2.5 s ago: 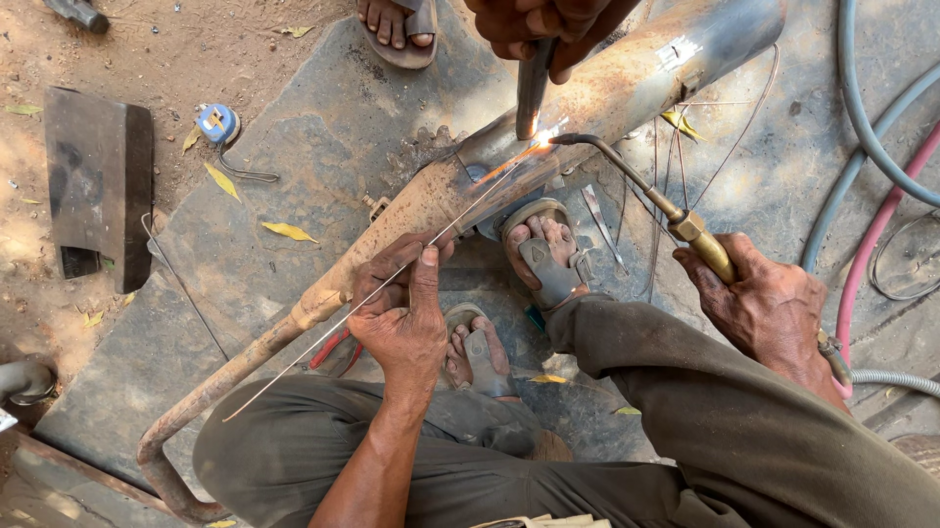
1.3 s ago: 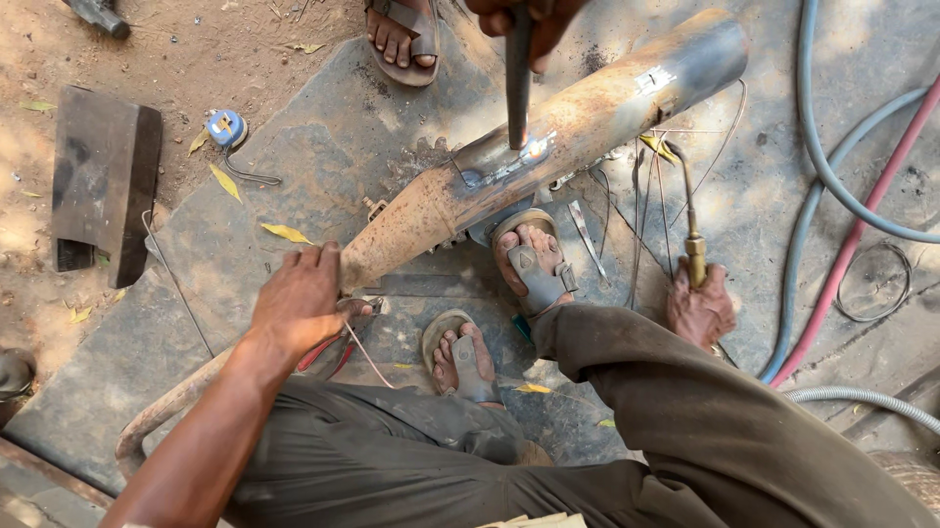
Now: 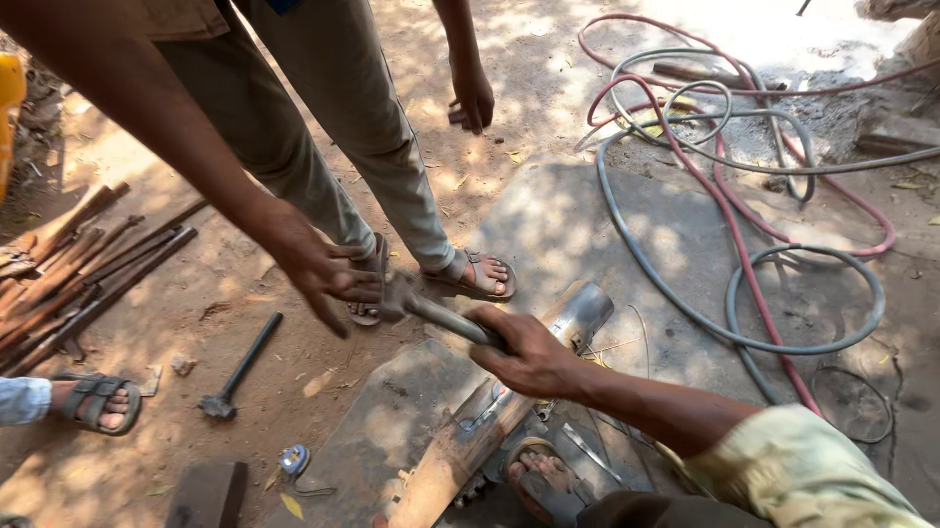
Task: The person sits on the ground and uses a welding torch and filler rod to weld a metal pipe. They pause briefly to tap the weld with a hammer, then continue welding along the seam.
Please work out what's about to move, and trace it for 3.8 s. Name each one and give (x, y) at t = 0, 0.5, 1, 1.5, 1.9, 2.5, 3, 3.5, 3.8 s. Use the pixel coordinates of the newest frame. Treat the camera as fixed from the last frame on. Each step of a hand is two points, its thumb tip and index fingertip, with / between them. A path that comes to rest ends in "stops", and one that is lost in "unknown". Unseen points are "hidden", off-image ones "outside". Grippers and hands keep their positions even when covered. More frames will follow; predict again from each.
steel ball-peen hammer: (458, 324) (609, 407) (570, 396) (561, 399) (556, 388) (541, 413) (571, 399) (569, 400) (556, 397)
rusty exhaust pipe with muffler: (448, 462) (459, 488) (463, 486) stops
left hand: (418, 527)/(403, 505) outside outside outside outside outside outside outside outside
right hand: (473, 354)/(466, 331) (615, 435)/(606, 400) (596, 417)/(567, 397) (591, 414)/(559, 396) (582, 414)/(551, 394) (572, 422)/(537, 400) (596, 410)/(566, 390) (595, 410)/(566, 385) (584, 421)/(554, 398)

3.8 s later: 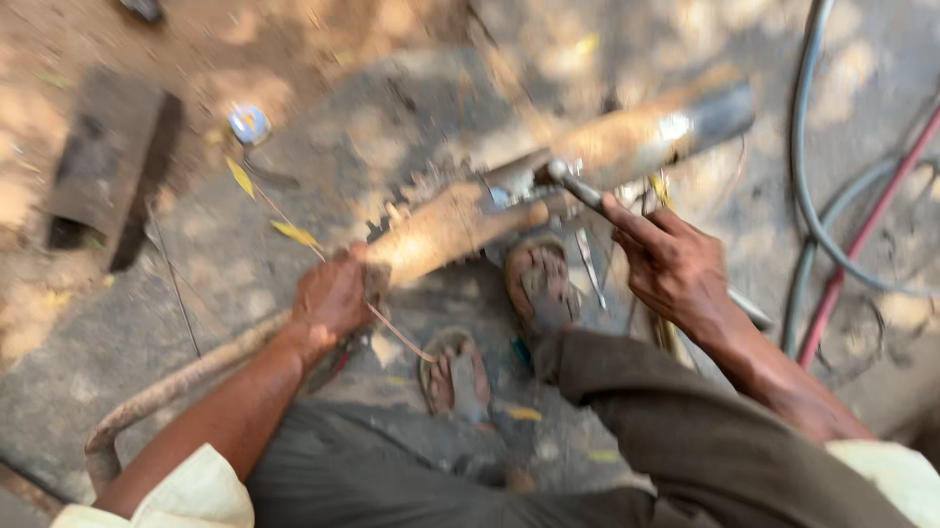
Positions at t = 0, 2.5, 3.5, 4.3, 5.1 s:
brass welding torch: (665, 334) hidden (639, 255) (656, 217) (657, 219)
thin copper filler rod: (335, 268) hidden (196, 199) (206, 282) (313, 233)
steel ball-peen hammer: (596, 201) (722, 207) stops
rusty exhaust pipe with muffler: (441, 232) (423, 229) (427, 191) stops
left hand: (368, 304)/(358, 259) (484, 295)/(422, 271) (237, 134)/(281, 130) (264, 247)/(238, 234) (357, 208)/(342, 200)

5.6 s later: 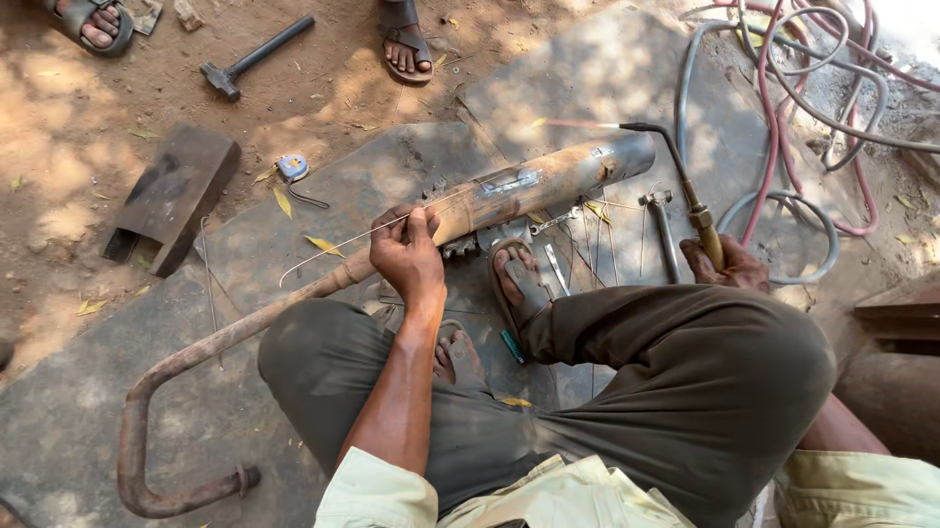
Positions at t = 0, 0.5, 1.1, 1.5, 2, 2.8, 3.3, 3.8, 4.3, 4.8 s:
brass welding torch: (701, 219) (638, 237) (610, 266) (609, 263) (609, 263) (606, 260) (603, 267) stops
thin copper filler rod: (382, 226) (412, 234) (426, 236) stops
left hand: (419, 204)/(409, 202) (432, 216)/(424, 217) (447, 226)/(440, 223) (445, 233)/(435, 229) stops
right hand: (684, 245)/(692, 240) (634, 270)/(647, 266) (609, 283)/(617, 272) (606, 282)/(617, 272) (606, 283)/(621, 275) (608, 280)/(619, 274) (599, 294)/(602, 280) (604, 290)/(617, 282) (612, 299)/(607, 288) (617, 303)/(604, 288)

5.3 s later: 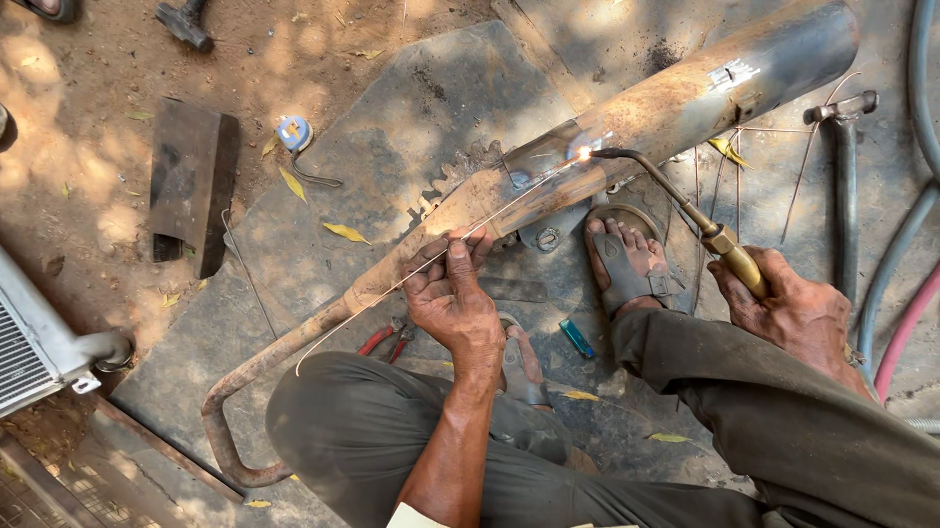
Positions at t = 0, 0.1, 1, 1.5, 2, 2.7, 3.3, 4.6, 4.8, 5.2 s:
thin copper filler rod: (432, 258) (431, 260) (430, 262) (432, 263) (430, 263) (430, 264) (431, 264) (441, 286) stops
left hand: (458, 246)/(452, 239) (459, 247)/(450, 239) (461, 247)/(452, 239) (463, 247)/(453, 239) (464, 247)/(454, 239) (462, 246)/(454, 238) (465, 246)/(462, 236) (481, 264)/(473, 255) stops

